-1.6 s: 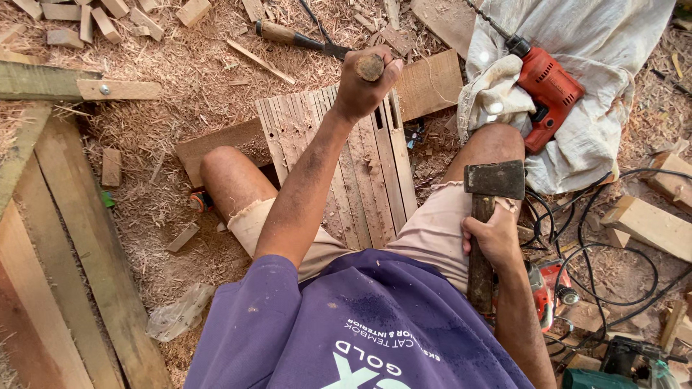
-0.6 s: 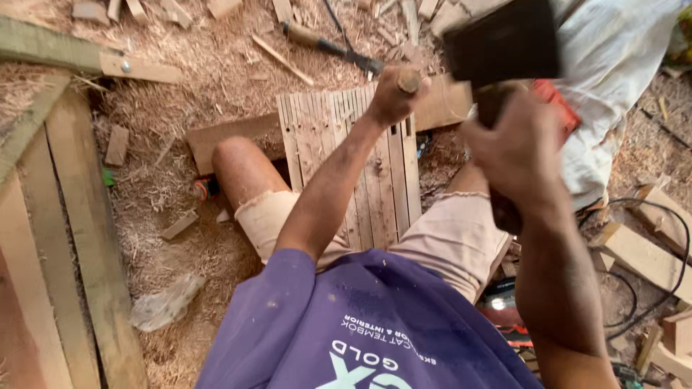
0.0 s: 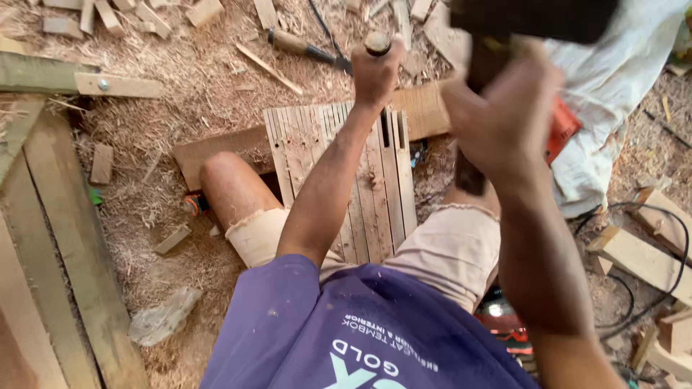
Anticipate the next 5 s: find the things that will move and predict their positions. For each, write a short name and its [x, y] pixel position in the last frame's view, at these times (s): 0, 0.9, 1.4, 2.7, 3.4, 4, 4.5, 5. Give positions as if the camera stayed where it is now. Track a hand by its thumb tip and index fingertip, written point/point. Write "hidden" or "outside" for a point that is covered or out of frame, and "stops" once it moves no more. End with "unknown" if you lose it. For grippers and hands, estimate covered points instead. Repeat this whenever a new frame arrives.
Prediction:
chisel with a round wooden handle: [377, 50] [377, 68] [376, 63] [368, 105] [357, 98] [376, 64] [375, 72] [379, 58]
hatchet with a wooden handle: [503, 59] [449, 58] [459, 58] [506, 292] [486, 264] [434, 56] [426, 49] [458, 62]
left hand: [401, 32]/[403, 45] [391, 13]/[394, 25] [388, 17]/[389, 27] [395, 80]/[389, 90] [382, 80]/[380, 96] [394, 16]/[390, 41] [393, 19]/[392, 40] [398, 38]/[396, 60]
right hand: [455, 73]/[470, 54] [438, 74]/[448, 39] [426, 46]/[429, 26] [481, 291]/[484, 292] [465, 268]/[470, 272] [409, 42]/[417, 38] [402, 43]/[412, 24] [402, 43]/[415, 39]

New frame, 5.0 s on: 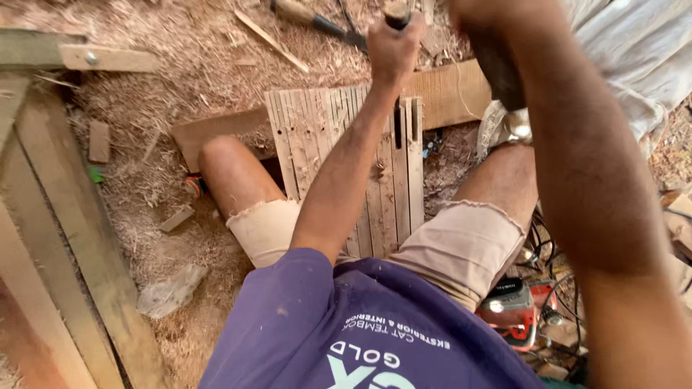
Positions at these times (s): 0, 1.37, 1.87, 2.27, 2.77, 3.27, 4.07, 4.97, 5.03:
chisel with a round wooden handle: [397, 32] hidden [380, 44] [401, 30] [394, 28] [398, 37] [393, 63] [368, 100] [375, 97]
hatchet with a wooden handle: [489, 43] [535, 175] [522, 187] [485, 60] [550, 44] [481, 32] [524, 216] [508, 242] [510, 238]
right hand: [424, 19]/[440, 14] [508, 178]/[516, 176] [494, 186]/[502, 186] [455, 23]/[466, 22] [514, 64]/[528, 38] [444, 24]/[451, 9] [506, 218]/[509, 213] [482, 242]/[489, 247] [483, 240]/[491, 242]

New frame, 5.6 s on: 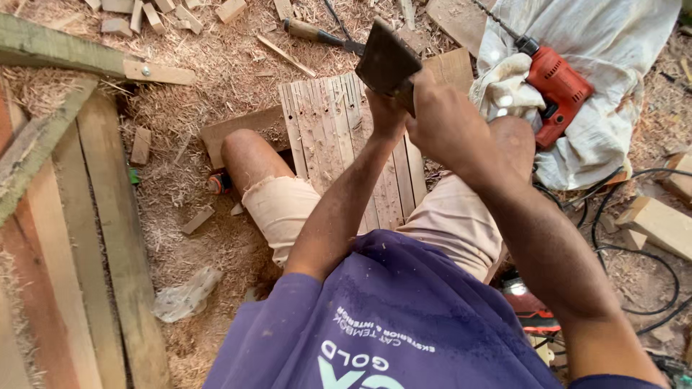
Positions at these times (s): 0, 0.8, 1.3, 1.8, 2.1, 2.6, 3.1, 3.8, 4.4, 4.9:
chisel with a round wooden handle: [382, 82] [399, 74] [399, 76] [391, 44] [394, 88] [397, 97] [393, 89] [393, 144] [395, 165] [397, 183]
hatchet with a wooden handle: [402, 84] [565, 24] [507, 32] [454, 91] [453, 85] [460, 148] [585, 98] [480, 204] [422, 135] [496, 219]
left hand: [417, 80]/[410, 79] [431, 75]/[413, 89] [428, 79]/[410, 93] [414, 44]/[410, 51] [416, 93]/[406, 108] [421, 96]/[417, 102] [413, 90]/[403, 104] [416, 107]/[409, 122] [418, 122]/[413, 130] [415, 127]/[410, 142]
right hand: [407, 111]/[419, 95] [484, 57]/[503, 29] [457, 71]/[476, 51] [442, 122]/[457, 103] [437, 112]/[451, 102] [444, 166]/[450, 158] [507, 117]/[506, 124] [460, 208]/[463, 217] [437, 149]/[452, 144] [475, 221]/[477, 227]

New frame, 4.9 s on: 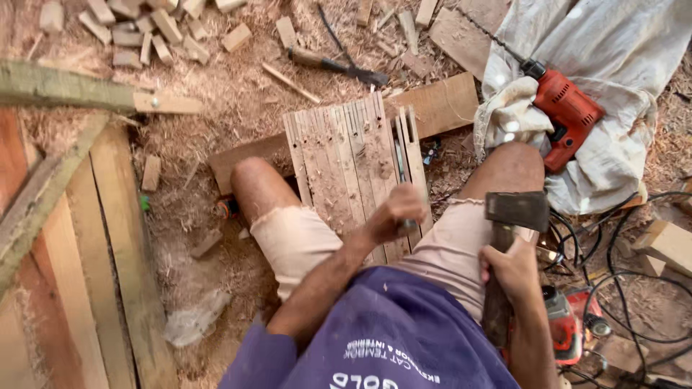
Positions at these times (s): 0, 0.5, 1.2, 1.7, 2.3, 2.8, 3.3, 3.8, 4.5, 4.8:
chisel with a round wooden handle: [403, 205] [397, 180] [334, 105] [349, 66] [389, 49] [396, 58] [393, 59] [379, 37] [338, 65] [348, 61]
hatchet with a wooden handle: [505, 243] [503, 234] [507, 228] [510, 229] [503, 205] [424, 45] [409, 42] [421, 17] [455, 229] [456, 223]
left hand: [420, 150]/[415, 164] [424, 183]/[409, 192] [341, 74]/[346, 90] [365, 43]/[371, 60] [410, 37]/[409, 43] [416, 37]/[411, 53] [408, 25]/[408, 42] [400, 22]/[401, 31] [350, 33]/[355, 50] [366, 35]/[370, 50]
right hand: [483, 245]/[486, 252] [481, 241]/[485, 251] [484, 233]/[491, 232] [487, 235]/[494, 237] [483, 215]/[493, 204] [433, 67]/[445, 43] [415, 62]/[422, 39] [401, 12]/[413, 1] [440, 240]/[445, 245] [439, 231]/[445, 237]

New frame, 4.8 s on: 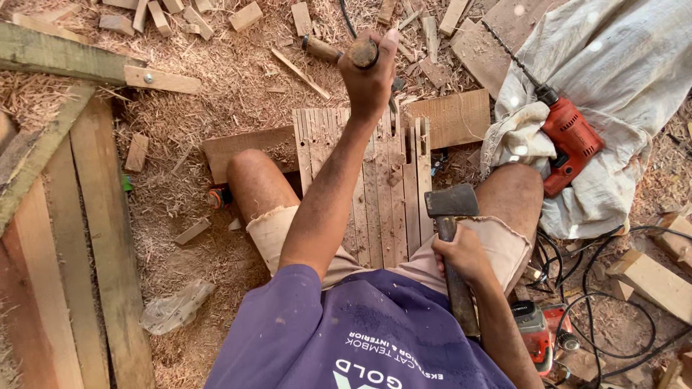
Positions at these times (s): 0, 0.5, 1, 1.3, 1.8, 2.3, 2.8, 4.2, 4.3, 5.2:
chisel with a round wooden handle: [369, 64] [393, 58] [411, 59] [412, 42] [406, 69] [396, 52] [397, 50] [356, 106] [360, 85] [381, 95]
hatchet with a wooden handle: [451, 236] [453, 222] [443, 56] [635, 101] [593, 61] [487, 92] [518, 96] [426, 233] stops
left hand: [391, 40]/[393, 55] [413, 40]/[412, 53] [435, 36]/[430, 52] [435, 23]/[431, 39] [428, 56]/[423, 68] [425, 23]/[422, 40] [411, 12]/[413, 36] [378, 76]/[381, 90] [378, 66]/[379, 76] [401, 81]/[400, 93]
right hand: [434, 242]/[439, 247] [440, 229]/[447, 230] [458, 80]/[472, 53] [609, 46]/outside [537, 77]/[566, 26] [468, 121]/[481, 90] [474, 129]/[489, 126] [410, 242]/[415, 240] [410, 240]/[416, 236] [410, 240]/[416, 234]

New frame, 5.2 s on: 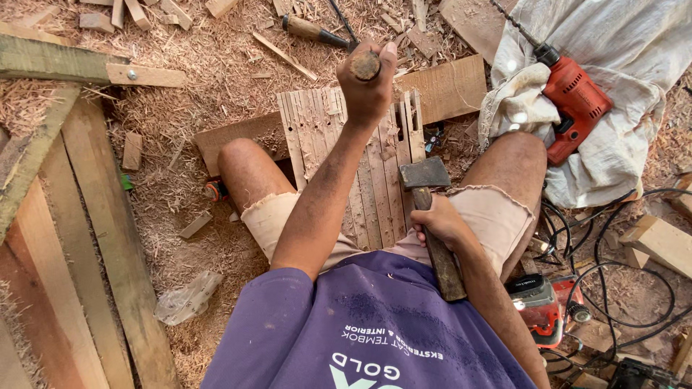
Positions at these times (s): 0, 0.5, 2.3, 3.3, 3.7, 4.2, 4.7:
chisel with a round wooden handle: [367, 69] [396, 71] [406, 113] [396, 107] [393, 104] [392, 144] [370, 112]
hatchet with a wooden handle: [427, 207] [593, 107] [533, 128] [423, 108] [449, 194] [431, 202] [427, 197]
left hand: [387, 51]/[387, 65] [418, 56]/[417, 62] [431, 72]/[422, 91] [422, 92]/[418, 94] [405, 65]/[402, 70] [412, 109]/[403, 122] [395, 107]/[396, 120]
right hand: [411, 219]/[417, 213] [510, 131]/[515, 132] [491, 152]/[508, 138] [441, 125]/[456, 100] [431, 204]/[436, 215] [413, 215]/[418, 216] [413, 212]/[418, 216]

